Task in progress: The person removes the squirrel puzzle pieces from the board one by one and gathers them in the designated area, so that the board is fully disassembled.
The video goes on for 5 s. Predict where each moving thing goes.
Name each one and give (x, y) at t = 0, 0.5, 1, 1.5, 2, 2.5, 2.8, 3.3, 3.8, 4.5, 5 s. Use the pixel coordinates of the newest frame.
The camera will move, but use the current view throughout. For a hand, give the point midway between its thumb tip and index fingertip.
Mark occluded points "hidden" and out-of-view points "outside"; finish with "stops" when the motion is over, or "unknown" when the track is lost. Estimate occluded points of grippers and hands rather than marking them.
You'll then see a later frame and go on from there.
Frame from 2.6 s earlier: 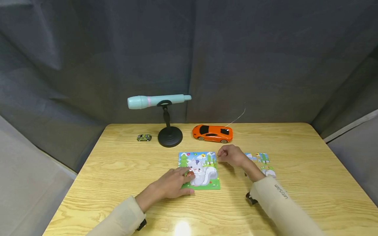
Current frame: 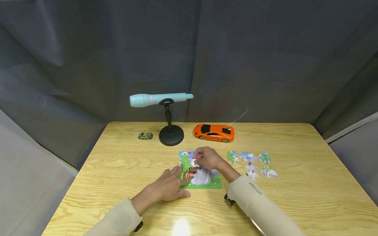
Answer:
puzzle piece with green tree and squirrel cheek: (191, 163) (214, 161) (233, 168) (235, 170) (235, 171) hidden hidden hidden hidden hidden (236, 170)
corner puzzle piece with grass, flowers and tail base: (214, 182) (214, 182) (214, 182) (214, 182) (214, 182) (214, 182) (214, 182) (215, 182) (215, 182) (217, 176) (239, 177)
left hand: (196, 184) (198, 184) (199, 184) (199, 185) (200, 184) (207, 186) (207, 188) unknown
right hand: (200, 160) (224, 156) (239, 162) (242, 165) (236, 164) (221, 166) (217, 169) (216, 172) (216, 170) (222, 166) (242, 167)

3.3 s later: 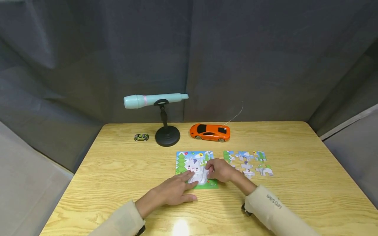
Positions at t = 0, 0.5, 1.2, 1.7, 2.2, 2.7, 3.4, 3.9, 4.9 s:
corner puzzle piece with grass, flowers and tail base: (211, 182) (211, 181) (213, 176) (235, 176) (256, 182) (270, 186) stops
right hand: (212, 172) (212, 170) (218, 166) (238, 166) (258, 172) (270, 176) (272, 175) (247, 165) (204, 172)

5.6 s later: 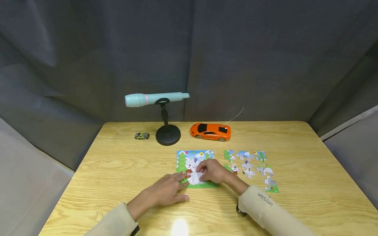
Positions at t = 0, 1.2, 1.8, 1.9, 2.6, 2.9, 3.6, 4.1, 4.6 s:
puzzle piece with white squirrel body: (197, 180) (220, 176) (244, 179) (246, 181) (253, 187) stops
right hand: (204, 175) (227, 169) (249, 173) (252, 174) (258, 179) (256, 177) (225, 170) (200, 170) (192, 173)

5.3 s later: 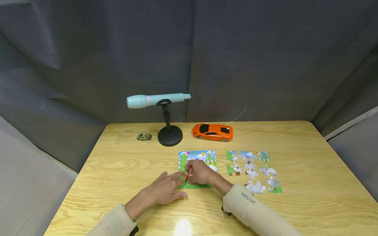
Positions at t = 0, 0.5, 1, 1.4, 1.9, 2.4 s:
corner puzzle piece with tree trunk and acorn: (187, 181) (187, 181) (192, 176) (209, 175) (230, 181) hidden
right hand: (194, 175) (194, 174) (200, 168) (215, 166) (235, 172) unknown

